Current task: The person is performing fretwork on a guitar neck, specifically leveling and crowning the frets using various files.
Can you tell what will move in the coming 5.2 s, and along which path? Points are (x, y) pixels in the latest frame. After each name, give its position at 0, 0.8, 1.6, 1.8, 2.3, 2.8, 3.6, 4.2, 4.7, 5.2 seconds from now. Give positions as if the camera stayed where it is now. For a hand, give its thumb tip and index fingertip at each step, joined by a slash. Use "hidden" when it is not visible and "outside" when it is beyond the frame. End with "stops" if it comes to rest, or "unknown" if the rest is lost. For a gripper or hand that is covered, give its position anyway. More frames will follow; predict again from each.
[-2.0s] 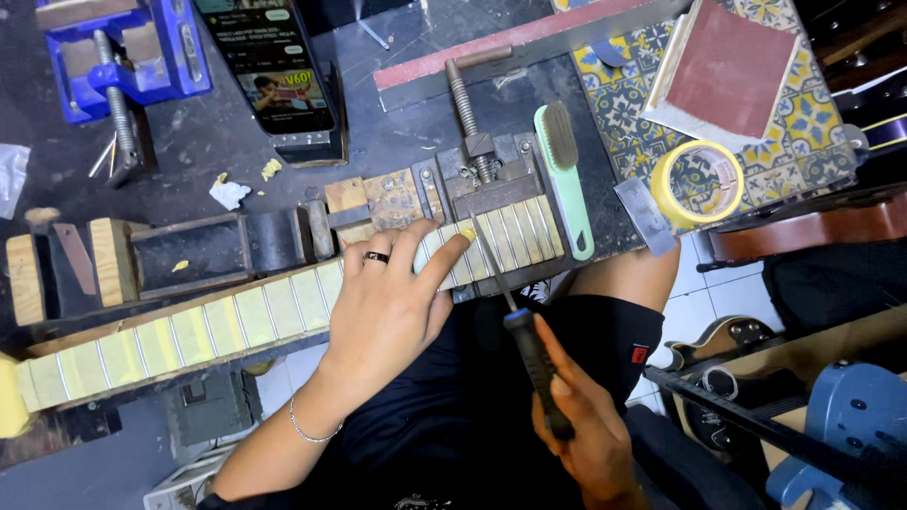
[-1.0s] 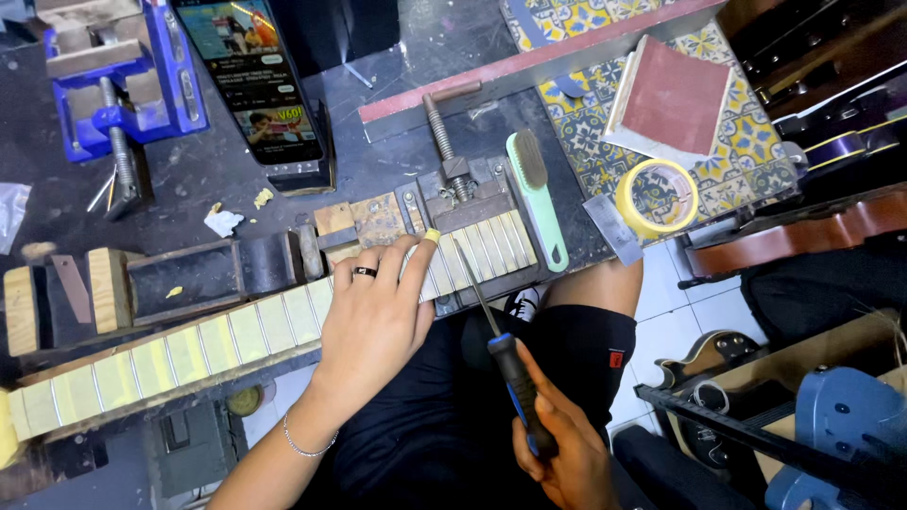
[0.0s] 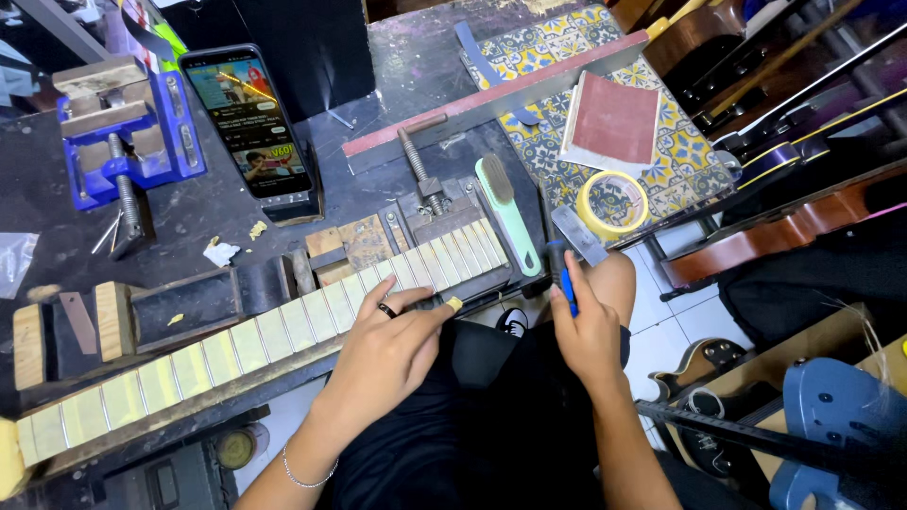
fret file with black and blue handle: (557, 251) hidden hidden hidden (534, 230) stops
mint green wire brush: (507, 214) (507, 214) (531, 175) (520, 218) (463, 312) (459, 235) (483, 251) (471, 335) (469, 306) (529, 247)
left hand: (432, 329)/(451, 313) (386, 282)/(393, 267) (386, 283)/(389, 264) (394, 281)/(382, 245) (439, 238)/(421, 202) (393, 240)/(385, 211) (389, 243)/(385, 212) (385, 251)/(393, 215) (391, 245)/(403, 217) (393, 239)/(392, 214)
right hand: (557, 292)/(569, 253) (507, 204)/(522, 192) (538, 142)/(533, 157) (533, 185)/(511, 197) (479, 379)/(469, 316) (475, 292)/(472, 230) (490, 299)/(492, 248) (485, 390)/(481, 330) (484, 362)/(479, 305) (532, 294)/(537, 249)

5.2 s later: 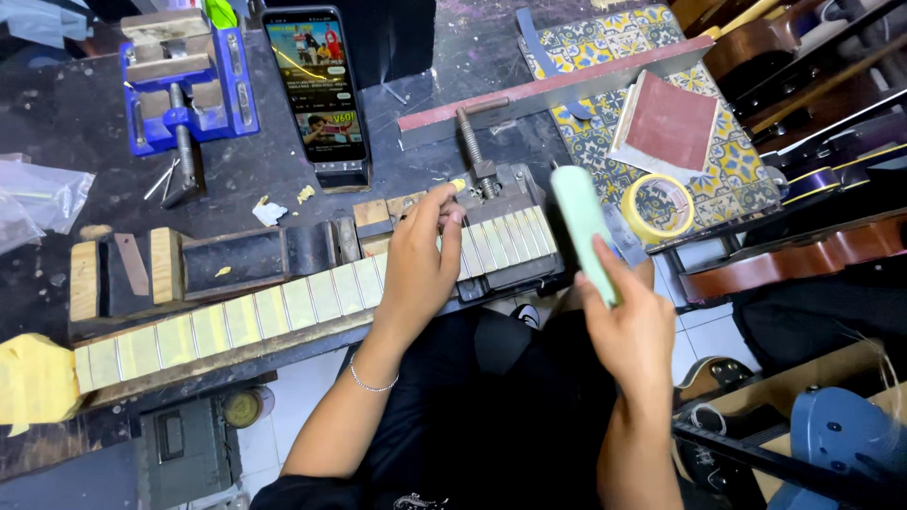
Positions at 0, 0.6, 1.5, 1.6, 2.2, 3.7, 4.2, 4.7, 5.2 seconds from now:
fret file with black and blue handle: (589, 223) (589, 223) hidden hidden (593, 222) (503, 331) (489, 345) (493, 342) (482, 358)
mint green wire brush: (588, 238) (543, 297) (600, 164) (592, 168) (559, 205) stops
left hand: (456, 216)/(458, 191) (446, 219)/(462, 199) (459, 217)/(469, 204) (460, 217)/(470, 204) (461, 219)/(472, 203) (378, 223)/(413, 204) (374, 227)/(396, 208) (414, 267)/(410, 215) (382, 261)/(370, 240)
right hand: (585, 285)/(595, 241) (554, 358)/(556, 299) (587, 214)/(610, 168) (582, 219)/(607, 172) (598, 245)/(608, 218) (543, 359)/(524, 326) (521, 384)/(513, 341) (519, 393)/(514, 335) (526, 392)/(489, 351)

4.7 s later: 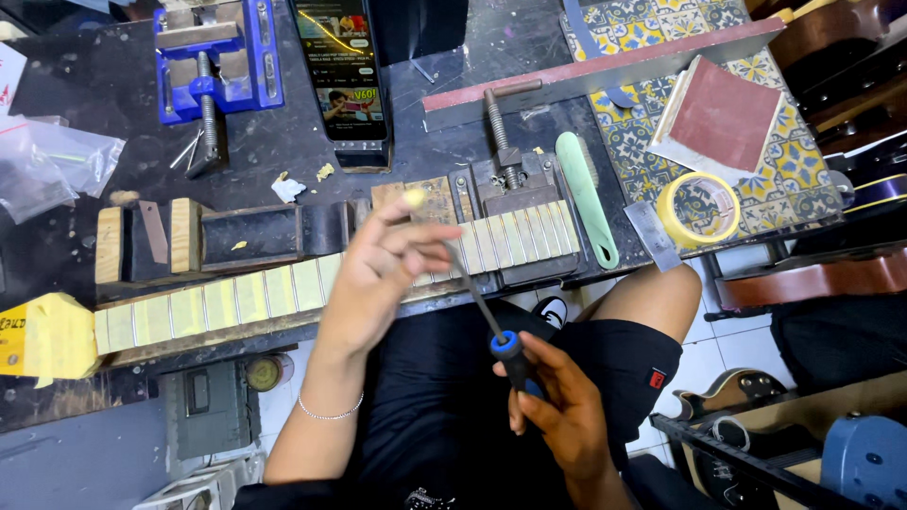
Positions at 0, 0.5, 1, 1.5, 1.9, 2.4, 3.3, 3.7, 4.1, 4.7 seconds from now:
fret file with black and blue handle: (502, 340) (489, 356) (507, 366) (537, 347) (537, 358) (528, 355) (520, 319) (524, 333) (525, 328) (514, 293)
left hand: (421, 258)/(424, 201) (391, 247)/(381, 224) (387, 241)/(390, 220) (461, 278)/(475, 250) (427, 265)/(483, 258) (426, 268)/(484, 256) (436, 266)/(482, 243) (445, 271)/(483, 237) (443, 271)/(481, 235) (443, 268)/(481, 229)
right hand: (523, 398)/(525, 336) (530, 398)/(497, 350) (536, 413)/(517, 360) (546, 411)/(560, 354) (547, 423)/(557, 365) (532, 423)/(543, 360) (521, 384)/(531, 325) (527, 401)/(536, 336) (531, 395)/(538, 330) (522, 358)/(528, 296)

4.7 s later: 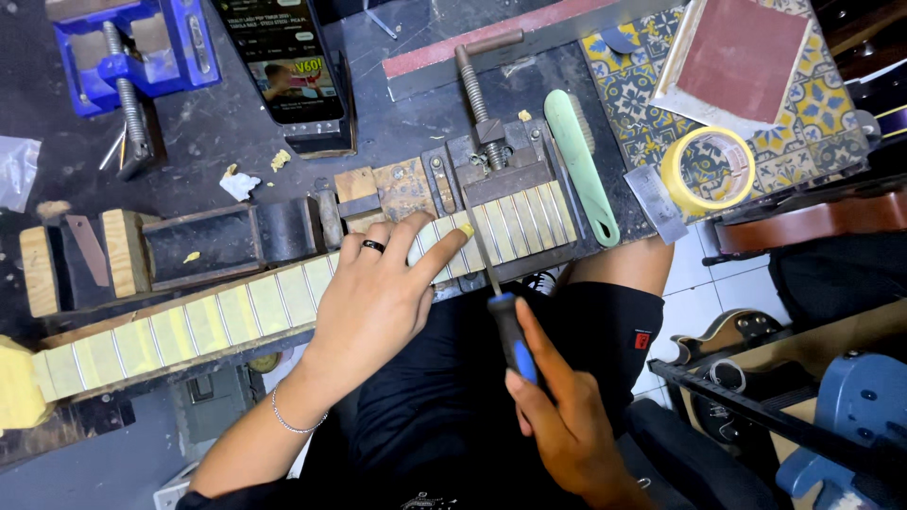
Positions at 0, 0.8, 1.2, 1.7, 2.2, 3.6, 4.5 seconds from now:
fret file with black and blue handle: (502, 302) (516, 334) (516, 333) (520, 350) (516, 341) stops
left hand: (419, 278)/(458, 232) (417, 273)/(456, 229) (418, 278)/(456, 232) (420, 277)/(460, 245) (419, 279)/(458, 238) (419, 281)/(457, 238) (404, 278)/(462, 252)
right hand: (515, 377)/(518, 303) (541, 400)/(536, 330) (541, 399)/(535, 327) (533, 424)/(538, 353) (525, 416)/(532, 343) stops

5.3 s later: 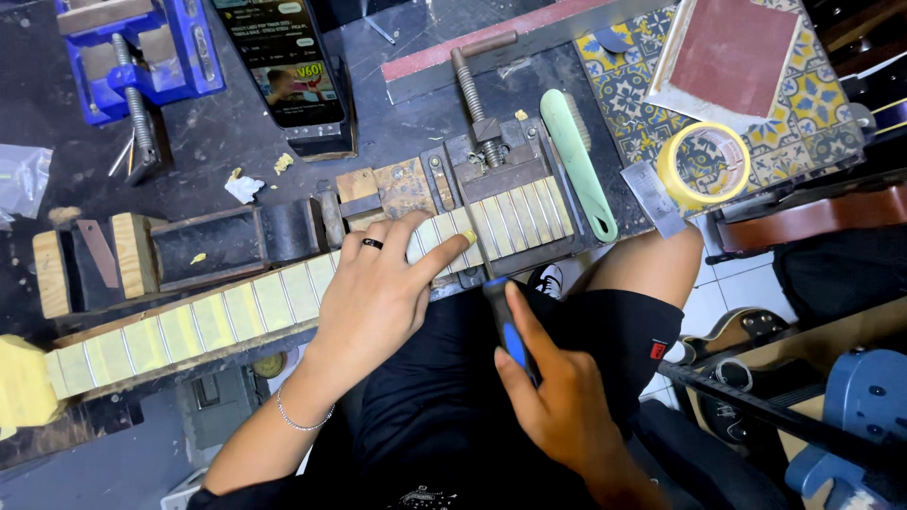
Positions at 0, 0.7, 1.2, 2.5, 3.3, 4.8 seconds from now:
fret file with black and blue handle: (496, 286) (506, 309) (505, 300) (522, 354) (505, 295) (495, 309)
left hand: (421, 276)/(461, 239) (420, 279)/(457, 237) (416, 271)/(459, 246) (403, 277)/(461, 253) (410, 276)/(460, 252) (397, 288)/(458, 259)
right hand: (500, 356)/(513, 286) (516, 382)/(522, 309) (523, 371)/(523, 300) (533, 425)/(539, 356) (520, 363)/(523, 296) (506, 376)/(513, 307)

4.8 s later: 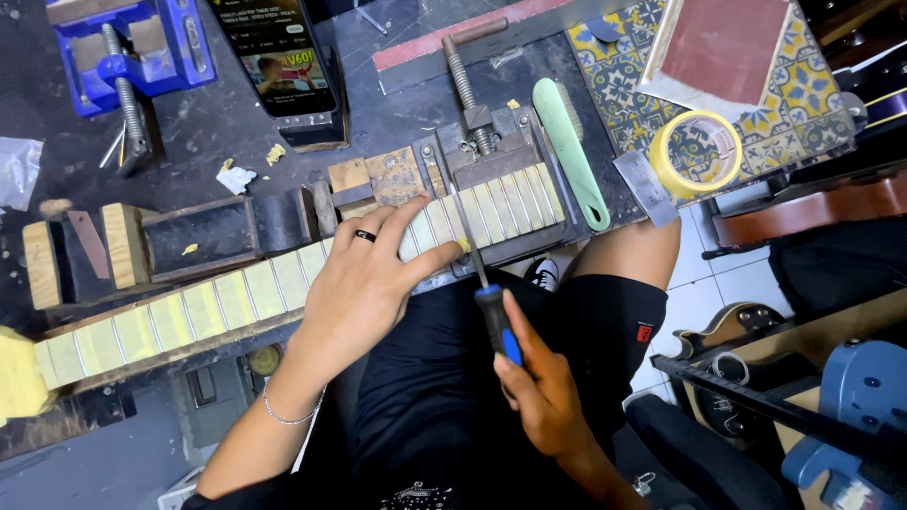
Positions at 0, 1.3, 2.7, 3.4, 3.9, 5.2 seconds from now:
fret file with black and blue handle: (489, 295) (510, 328) (511, 340) (500, 308) (500, 307) (494, 312)
left hand: (391, 274)/(451, 245) (393, 263)/(452, 245) (401, 263)/(460, 252) (393, 263)/(458, 249) (397, 266)/(457, 250) (411, 269)/(448, 226)
right hand: (500, 361)/(507, 293) (535, 387)/(525, 327) (518, 407)/(526, 343) (506, 376)/(516, 312) (508, 376)/(515, 310) (499, 375)/(506, 325)

